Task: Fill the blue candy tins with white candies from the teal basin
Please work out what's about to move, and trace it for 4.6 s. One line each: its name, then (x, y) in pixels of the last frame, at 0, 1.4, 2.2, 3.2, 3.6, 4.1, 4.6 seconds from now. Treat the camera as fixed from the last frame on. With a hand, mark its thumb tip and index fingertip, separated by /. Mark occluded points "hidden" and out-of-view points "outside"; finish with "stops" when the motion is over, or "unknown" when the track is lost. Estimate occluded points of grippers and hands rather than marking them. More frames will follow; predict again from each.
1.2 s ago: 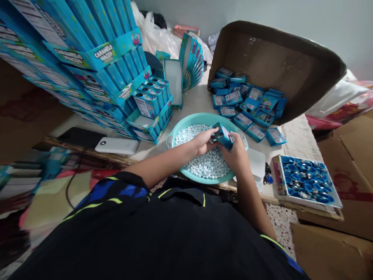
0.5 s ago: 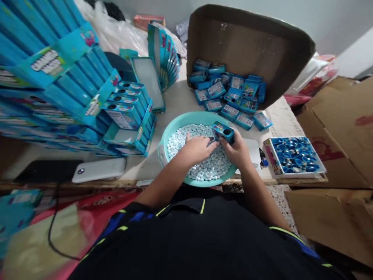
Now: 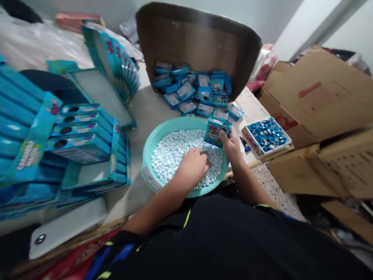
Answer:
blue candy tin: (217, 131) (247, 135) (247, 135) (189, 171) (139, 192) (53, 183) (74, 172)
left hand: (210, 163)/(205, 159) (210, 154)/(210, 152) (211, 152)/(206, 155) (201, 189)/(189, 149) (147, 181)/(139, 159) (101, 153)/(52, 181) (102, 151)/(63, 169)
right hand: (221, 130)/(219, 128) (258, 150)/(255, 147) (245, 149)/(258, 133) (198, 159)/(191, 139) (191, 159)/(190, 138) (189, 177)/(181, 170) (188, 178)/(180, 172)

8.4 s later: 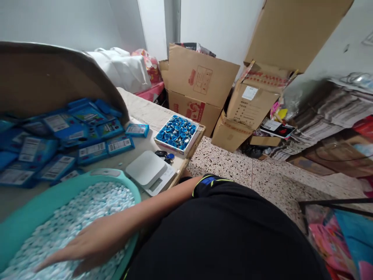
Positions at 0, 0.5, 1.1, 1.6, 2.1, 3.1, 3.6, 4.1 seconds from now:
blue candy tin: (69, 177) (69, 177) (69, 177) (71, 179) outside outside outside outside
right hand: (66, 264)/outside outside outside/(89, 274) outside/(84, 277) outside/(88, 277) (79, 262)/(65, 268) (75, 279)/(63, 264) outside

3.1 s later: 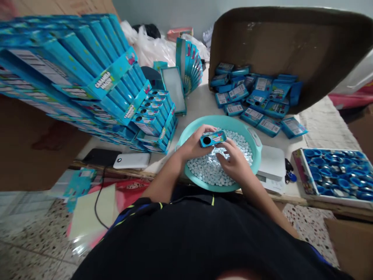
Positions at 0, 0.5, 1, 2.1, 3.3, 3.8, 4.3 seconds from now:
blue candy tin: (213, 140) (214, 138) (202, 131) (194, 128) hidden (202, 118) (201, 124)
left hand: (213, 148)/(215, 133) (217, 156)/(215, 120) (203, 134)/(196, 118) (195, 121)/(189, 113) unknown
right hand: (218, 154)/(214, 149) (211, 157)/(214, 147) (202, 180)/(204, 157) unknown

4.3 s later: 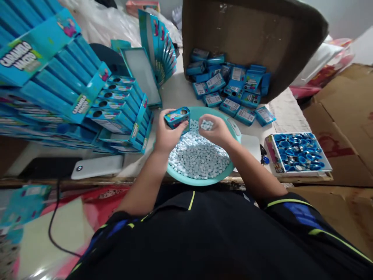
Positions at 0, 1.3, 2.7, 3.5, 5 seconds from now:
blue candy tin: (178, 119) (196, 133) (195, 132) (197, 131) (171, 117)
left hand: (187, 123)/(176, 112) (204, 140)/(200, 127) (205, 140)/(198, 124) (208, 139)/(199, 125) (182, 117)/(168, 111)
right hand: (201, 130)/(199, 127) (209, 104)/(212, 111) (212, 101)/(205, 113) (212, 107)/(204, 119) (190, 128)/(189, 126)

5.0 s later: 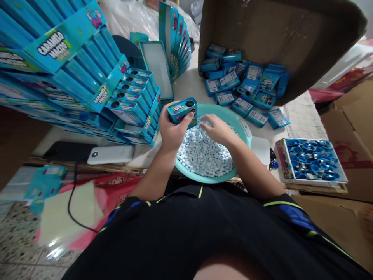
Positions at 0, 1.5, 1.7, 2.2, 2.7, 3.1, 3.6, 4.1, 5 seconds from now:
blue candy tin: (184, 112) (205, 128) (205, 126) (211, 124) (206, 123) (198, 121) (197, 119) (198, 120) (197, 122)
handful of white candies: hidden (217, 113) (216, 118) (219, 121) (213, 121) (207, 117) hidden hidden hidden
left hand: (195, 113)/(181, 105) (211, 135)/(205, 123) (213, 134)/(207, 121) (216, 133)/(208, 119) (214, 132)/(206, 116) (207, 125)/(201, 114) (204, 123)/(198, 114) (206, 124)/(201, 118) (203, 125)/(189, 109)
right hand: (200, 124)/(199, 122) (210, 101)/(214, 101) (214, 103)/(218, 107) (225, 104)/(218, 113) (224, 107)/(214, 115) (210, 112)/(206, 114) (207, 115)/(202, 114) (207, 115)/(203, 111) (209, 111)/(201, 112)

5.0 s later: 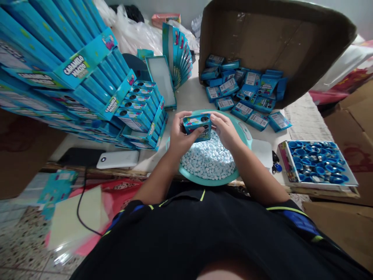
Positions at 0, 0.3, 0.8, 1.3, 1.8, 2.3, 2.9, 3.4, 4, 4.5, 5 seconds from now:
blue candy tin: (198, 127) (194, 126) (264, 117) (266, 140) (263, 141) stops
left hand: (203, 129)/(190, 115) (197, 125)/(187, 111) (210, 139)/(208, 131) (212, 148)/(207, 141) (213, 145)/(208, 142) (214, 141)/(211, 136) (245, 136)/(240, 132) (286, 142)/(285, 139) (282, 143)/(277, 143) (281, 142)/(277, 142) (282, 137)/(279, 138)
right hand: (208, 116)/(201, 117) (206, 118)/(199, 118) (259, 124)/(273, 114) (270, 147)/(284, 140) (286, 165)/(289, 161) (289, 165)/(287, 162) stops

